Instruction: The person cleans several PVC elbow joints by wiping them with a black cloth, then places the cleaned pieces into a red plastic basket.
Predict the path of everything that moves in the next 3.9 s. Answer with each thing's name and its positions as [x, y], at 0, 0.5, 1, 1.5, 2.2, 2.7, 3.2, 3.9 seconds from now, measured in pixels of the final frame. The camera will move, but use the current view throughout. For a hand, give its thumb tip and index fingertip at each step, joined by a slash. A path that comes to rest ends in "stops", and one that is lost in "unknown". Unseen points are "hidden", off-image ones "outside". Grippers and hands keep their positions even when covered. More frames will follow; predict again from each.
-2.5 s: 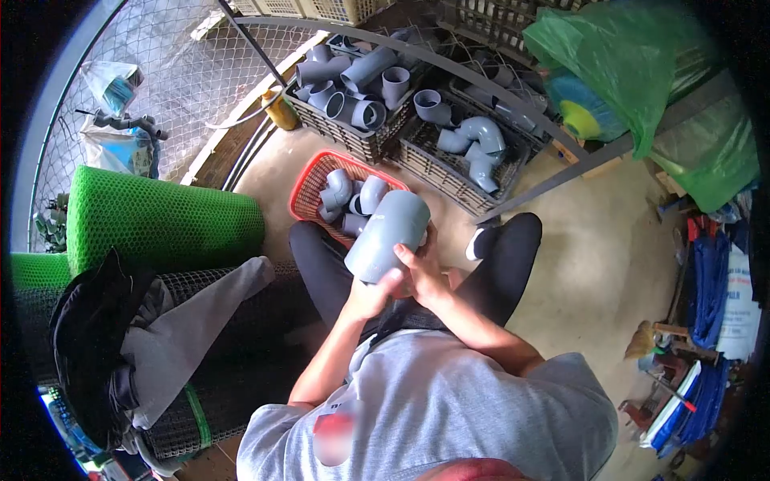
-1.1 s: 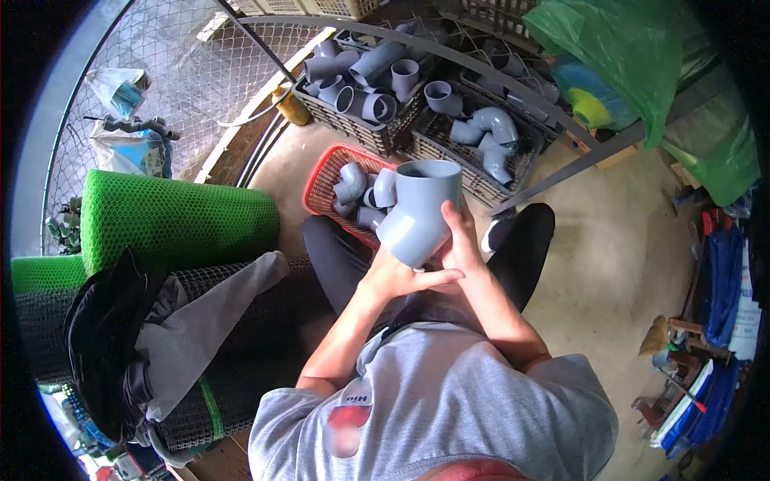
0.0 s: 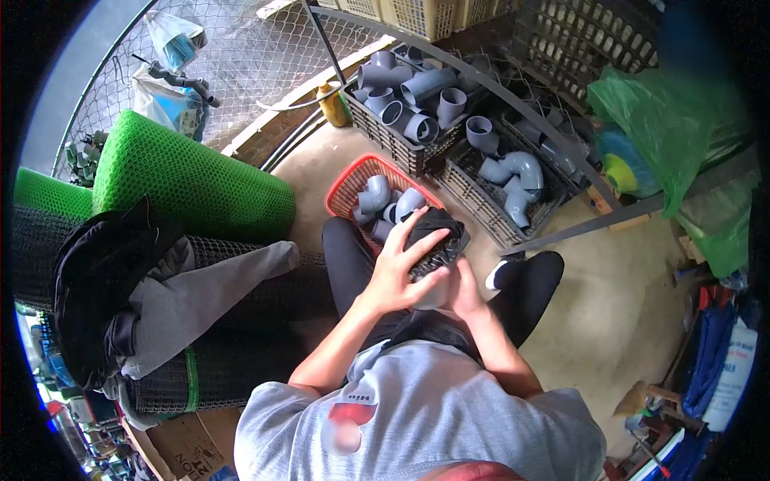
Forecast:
black cloth: [436, 240] [460, 257] [439, 245] [434, 239] [397, 258] [378, 237] [391, 204] [398, 206]
grey PVC elbow joint: [433, 267] [455, 239] [448, 257] [440, 239] [408, 242] [387, 235] stops
purplish-grey PVC elbow joint: [481, 135] [481, 135] [481, 135] [481, 135] [481, 135] [481, 135] [481, 135] [468, 159]
left hand: [443, 272]/[442, 227] [451, 278]/[463, 267] [435, 258]/[450, 246] [430, 258]/[439, 234] [397, 261]/[396, 246] [371, 239]/[370, 226] [381, 197]/[387, 188] [389, 201]/[395, 191]
right hand: [459, 253]/[438, 239] [481, 260]/[454, 247] [468, 252]/[442, 239] [440, 255]/[452, 218] [414, 238]/[423, 227] [401, 216]/[403, 215] [452, 159]/[460, 149] [482, 171]/[487, 176]

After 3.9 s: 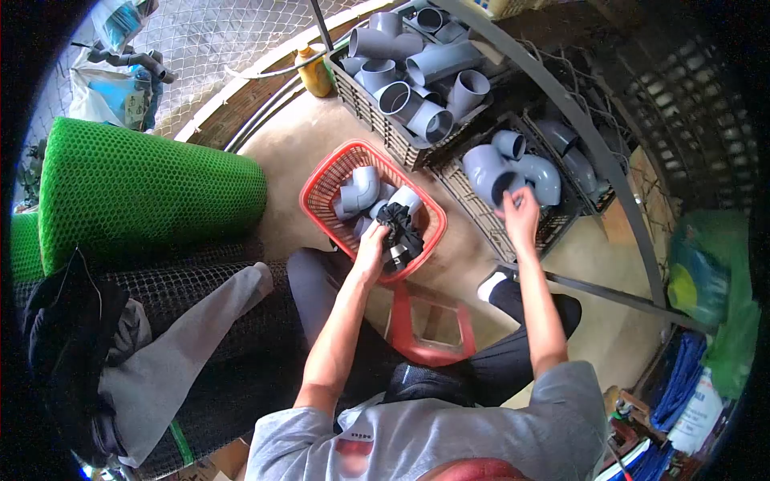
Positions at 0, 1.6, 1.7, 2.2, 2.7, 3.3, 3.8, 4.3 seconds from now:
black cloth: [399, 233] [477, 325] [494, 354] [500, 359] [451, 336] [499, 306] [446, 277] [504, 343]
purplish-grey PVC elbow joint: [491, 176] [509, 364] [502, 372] [525, 414] [498, 311] [478, 363] [468, 334] [468, 306]
left hand: [387, 227]/[396, 211] [472, 346]/[485, 322] [493, 381]/[514, 360] [481, 396]/[501, 356] [452, 319]/[461, 283] [493, 320]/[495, 298] [417, 285]/[443, 278] [503, 368]/[521, 350]
right hand: [507, 194]/[512, 202] [529, 342]/[545, 347] [512, 349]/[537, 345] [549, 358]/[566, 305] [512, 314]/[541, 281] [510, 355]/[515, 345] [500, 330]/[509, 306] [507, 334]/[512, 313]

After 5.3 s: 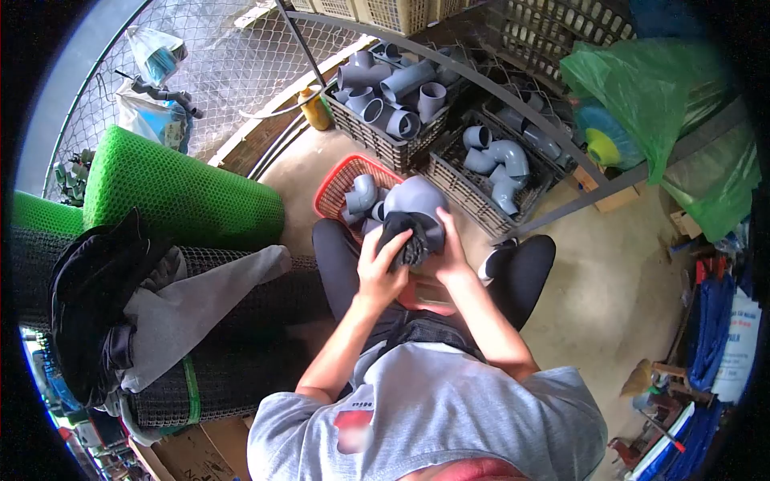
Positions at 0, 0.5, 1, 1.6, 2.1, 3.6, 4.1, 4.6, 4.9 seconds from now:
black cloth: [404, 238] [424, 277] [432, 293] [434, 291] [428, 262] hidden hidden hidden hidden
purplish-grey PVC elbow joint: [416, 210] [433, 219] [461, 232] [451, 231] [455, 216] [448, 258] [463, 216] [432, 227] [471, 220]
left hand: [405, 256]/[414, 231] [408, 240]/[425, 220] [401, 252]/[442, 224] [410, 255]/[439, 233] [464, 272]/[457, 229] [442, 291]/[457, 264] [461, 278]/[471, 241] [462, 281]/[457, 232] [466, 287]/[467, 244]
right hand: [436, 213]/[412, 213] [424, 262]/[431, 221] [482, 251]/[444, 202] [456, 253]/[452, 219] [484, 236]/[454, 206] [471, 279]/[443, 230] [483, 234]/[458, 207] [478, 257]/[449, 216] [478, 230]/[443, 214]

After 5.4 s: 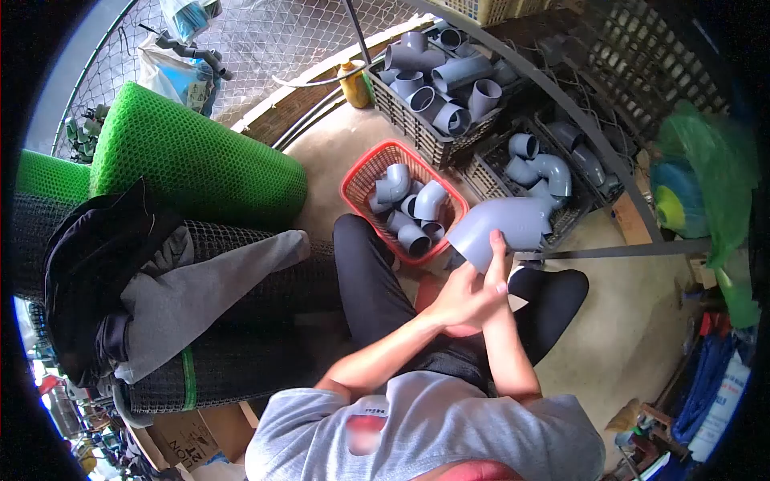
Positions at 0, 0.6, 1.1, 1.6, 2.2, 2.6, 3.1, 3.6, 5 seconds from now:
black cloth: hidden [402, 259] [358, 217] [357, 206] [362, 204] [407, 210] [475, 231] [431, 225] [498, 247]
purplish-grey PVC elbow joint: [499, 231] [413, 210] [387, 205] stops
blue-grey PVC elbow joint: [541, 192] [541, 192] [541, 192] [543, 207] [545, 206] [520, 197] [469, 257] [463, 228] [468, 259]
left hand: [500, 291]/[494, 249] [396, 261]/[398, 243] [342, 205]/[345, 194] [343, 191]/[342, 182] [349, 188]/[348, 179] [394, 202]/[388, 187] [468, 260]/[485, 241] [456, 252]/[441, 208] [489, 262]/[502, 235]
right hand: [495, 234]/[483, 226] [404, 220]/[431, 202] [511, 195]/[515, 192] [535, 226]/[550, 219] [535, 209]/[556, 206] [535, 201]/[528, 198] [489, 266]/[484, 236] [470, 277]/[507, 229] [518, 250]/[493, 232]

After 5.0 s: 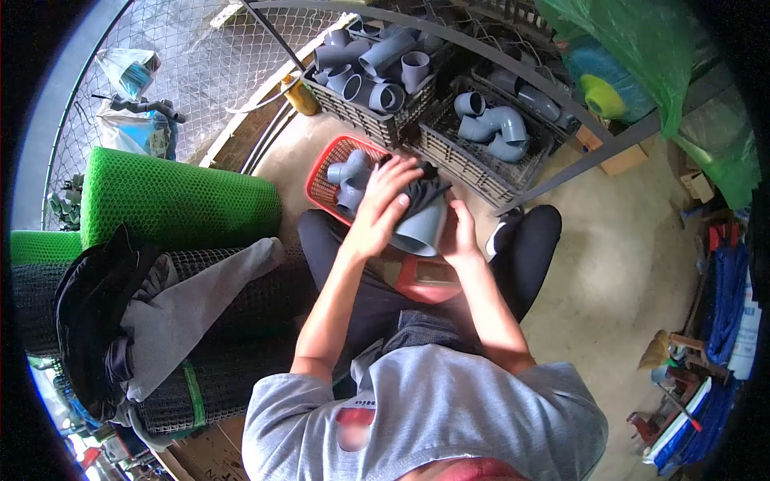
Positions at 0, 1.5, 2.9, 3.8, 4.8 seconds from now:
black cloth: [421, 190] [416, 198] [406, 209] [411, 212] [394, 205]
blue-grey PVC elbow joint: [420, 219] [432, 200] [416, 247] hidden [431, 218]
left hand: [415, 206]/[424, 178] [437, 248]/[452, 223] [427, 244]/[441, 217] [452, 267]/[469, 248] [411, 233]/[420, 208]
right hand: [461, 194]/[432, 184] [463, 198]/[433, 198] [440, 219]/[420, 203] [444, 234]/[421, 220] [444, 197]/[417, 202]

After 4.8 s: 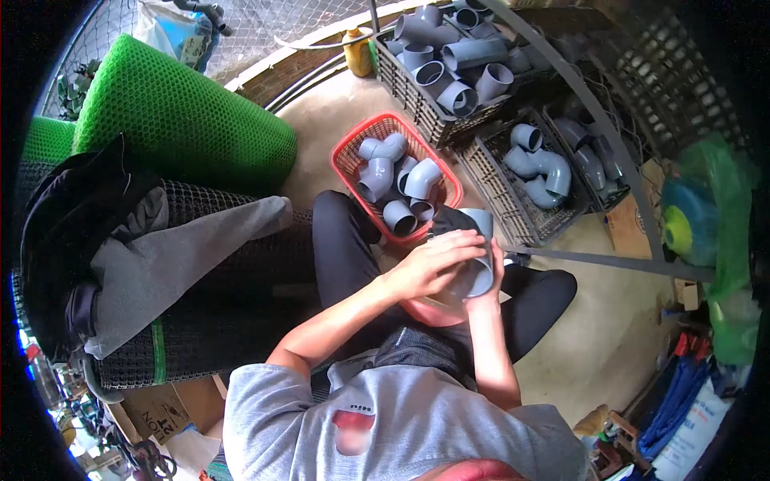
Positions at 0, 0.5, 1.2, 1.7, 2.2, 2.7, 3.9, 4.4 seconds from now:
black cloth: [455, 234] [411, 246] [418, 249] [424, 240] [418, 196] [445, 188] [472, 227] [503, 193]
blue-grey PVC elbow joint: [474, 253] [427, 193] [405, 153] stops
large glossy grey PVC elbow joint: [555, 170] [555, 170] [555, 170] [555, 168] [507, 173] [475, 228] [521, 225] [495, 237]
left hand: [460, 269]/[483, 252] [418, 248]/[423, 236] [421, 246]/[427, 234] [424, 235]/[429, 224] [400, 180]/[404, 166] [463, 192]/[468, 174] [465, 208]/[485, 185] [506, 193]/[524, 194]
right hand: [497, 240]/[469, 233] [425, 182]/[447, 175] [515, 161]/[530, 166] [565, 185]/[562, 186] [534, 198]/[528, 186] [496, 238]/[479, 215] [496, 269]/[504, 245] [475, 286]/[479, 262]

